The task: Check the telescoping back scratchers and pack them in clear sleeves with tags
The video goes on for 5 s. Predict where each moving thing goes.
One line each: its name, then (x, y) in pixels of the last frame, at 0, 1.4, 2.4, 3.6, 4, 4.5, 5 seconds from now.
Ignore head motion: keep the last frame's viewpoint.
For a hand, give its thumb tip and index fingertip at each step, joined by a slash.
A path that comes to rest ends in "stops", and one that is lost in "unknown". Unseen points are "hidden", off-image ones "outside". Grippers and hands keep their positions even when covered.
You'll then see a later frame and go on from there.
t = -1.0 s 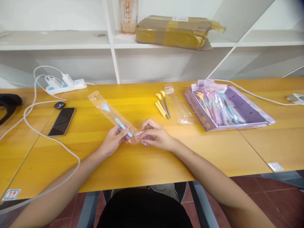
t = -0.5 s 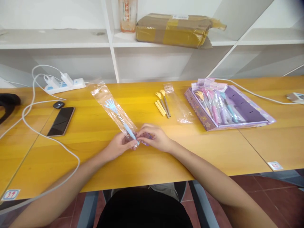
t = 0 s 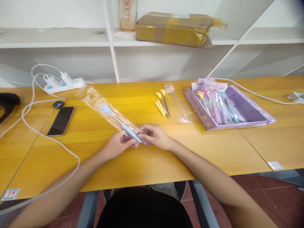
blue back scratcher in clear sleeve: (117, 118) (138, 164) (134, 180) (136, 182) (136, 183) stops
purple paper tag: (146, 142) (147, 138) (150, 137) (138, 135) (138, 141) stops
left hand: (137, 140)/(137, 137) (126, 125)/(126, 132) (134, 136)/(133, 144) (139, 144)/(139, 140) (139, 144)/(138, 142) (139, 143)/(138, 138) (137, 140)/(137, 140)
right hand: (138, 136)/(139, 135) (147, 145)/(144, 134) (150, 143)/(153, 134) (141, 136)/(143, 134) (141, 139)/(140, 137) stops

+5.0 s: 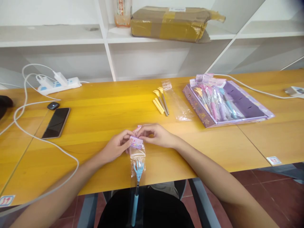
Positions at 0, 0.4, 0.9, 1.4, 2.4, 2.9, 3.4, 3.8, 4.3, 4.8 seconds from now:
blue back scratcher in clear sleeve: (137, 185) (137, 185) (138, 184) (138, 184) (139, 185) (138, 184) (139, 186) (139, 186) (140, 183) (137, 139)
purple paper tag: (137, 142) (138, 144) (138, 145) (137, 146) (139, 149) (139, 150) (138, 152) (140, 152) (140, 150) (111, 122)
left hand: (135, 141)/(135, 140) (137, 143)/(134, 139) (135, 142)/(134, 140) (134, 140)/(137, 139) (140, 157)/(142, 132) (139, 157)/(139, 145) (140, 152)/(137, 152) (140, 165)/(141, 157) (142, 175)/(144, 164) (127, 133)/(125, 131)
right hand: (139, 139)/(137, 138) (140, 144)/(137, 138) (139, 142)/(137, 138) (139, 138)/(138, 137) (141, 132)/(139, 133) (139, 145)/(144, 149) (139, 154)/(147, 155) (140, 155)/(149, 156) (141, 153)/(149, 154) (145, 159)/(143, 151)

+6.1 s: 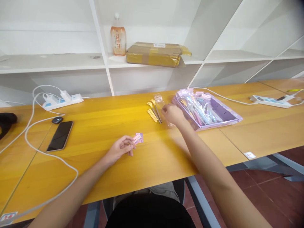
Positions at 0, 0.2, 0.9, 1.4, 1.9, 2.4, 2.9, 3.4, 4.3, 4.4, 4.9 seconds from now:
yellow scratcher claw with telescoping metal shaft: (154, 112) (154, 112) (144, 114) (137, 114) (149, 114) (153, 121) (154, 121) (152, 122) (152, 123) stops
yellow scratcher handle: (152, 116) (152, 116) (151, 113) (139, 118) (126, 136) (134, 140) stops
left hand: (134, 146)/(133, 142) (134, 146)/(133, 143) (133, 145)/(134, 144) (132, 141)/(133, 140) (128, 135)/(129, 141) (134, 143)/(135, 150) (134, 143)/(136, 142) (134, 144)/(135, 143) (135, 143)/(135, 145) stops
right hand: (164, 109)/(164, 111) (159, 113)/(160, 113) (151, 118)/(154, 116) (141, 124)/(145, 127) (141, 127)/(140, 135) (141, 127)/(140, 133) (141, 131)/(140, 135) (140, 133)/(139, 136) (139, 135)/(138, 139) (139, 135)/(138, 139) (137, 138)/(134, 144)

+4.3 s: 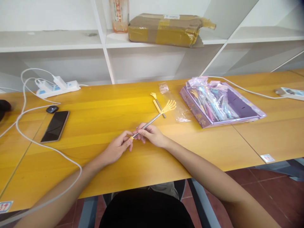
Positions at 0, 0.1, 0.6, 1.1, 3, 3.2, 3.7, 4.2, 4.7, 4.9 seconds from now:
yellow scratcher claw with telescoping metal shaft: (154, 118) (155, 118) (154, 121) (152, 122) (145, 131) (144, 131) (142, 129) (138, 137) (135, 142) (139, 137)
yellow scratcher handle: (129, 140) (129, 140) (129, 140) (130, 139) (131, 142) (130, 142) (129, 141) (119, 139) (108, 146) (81, 145)
left hand: (133, 139)/(134, 140) (133, 138)/(134, 139) (134, 139)/(135, 141) (133, 139)/(136, 142) (134, 141)/(135, 147) (135, 141)/(136, 147) (134, 139)/(134, 145) (123, 138)/(122, 140) (109, 143)/(111, 147) (80, 145)/(83, 149)
right hand: (138, 130)/(138, 134) (138, 131)/(137, 134) (136, 133)/(133, 139) (163, 105)/(156, 117) unknown

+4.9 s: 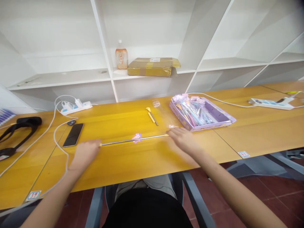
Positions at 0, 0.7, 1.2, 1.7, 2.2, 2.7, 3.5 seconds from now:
yellow scratcher claw with telescoping metal shaft: (138, 139) (143, 147) (143, 149) (143, 154) (137, 161) (137, 161) (144, 156)
yellow scratcher handle: (95, 146) (87, 155) (88, 157) (108, 163) (116, 165) (116, 164) (87, 167)
left hand: (95, 145)/(96, 149) (89, 153)/(90, 157) (90, 155)/(91, 158) (114, 160)/(114, 163) (123, 162)/(123, 164) (123, 162)/(123, 164) (89, 164)/(89, 168)
right hand: (173, 134)/(168, 136) (193, 140)/(193, 141) (193, 142)/(190, 143) (164, 148)/(164, 151) (145, 158)/(145, 163) (145, 157)/(145, 163) (198, 147)/(196, 148)

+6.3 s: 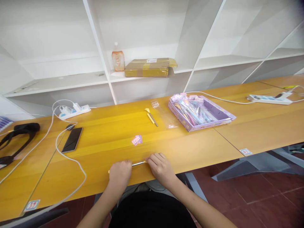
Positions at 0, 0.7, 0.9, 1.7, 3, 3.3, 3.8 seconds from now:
yellow scratcher claw with telescoping metal shaft: (141, 163) (144, 152) (144, 156) (145, 156) (142, 152) (136, 124) (120, 121)
yellow scratcher handle: (121, 168) (86, 166) (85, 170) (87, 168) (127, 160) (126, 138) (119, 139)
left hand: (126, 166)/(128, 168) (88, 165)/(91, 166) (84, 170)/(88, 170) (88, 168)/(91, 170) (131, 160)/(133, 160) (127, 138)/(129, 140) (119, 140)/(122, 133)
right hand: (147, 160)/(147, 161) (191, 143)/(189, 143) (197, 144)/(194, 145) (195, 144)/(193, 146) (148, 147)/(149, 150) (151, 123)/(151, 115) (166, 118)/(171, 115)

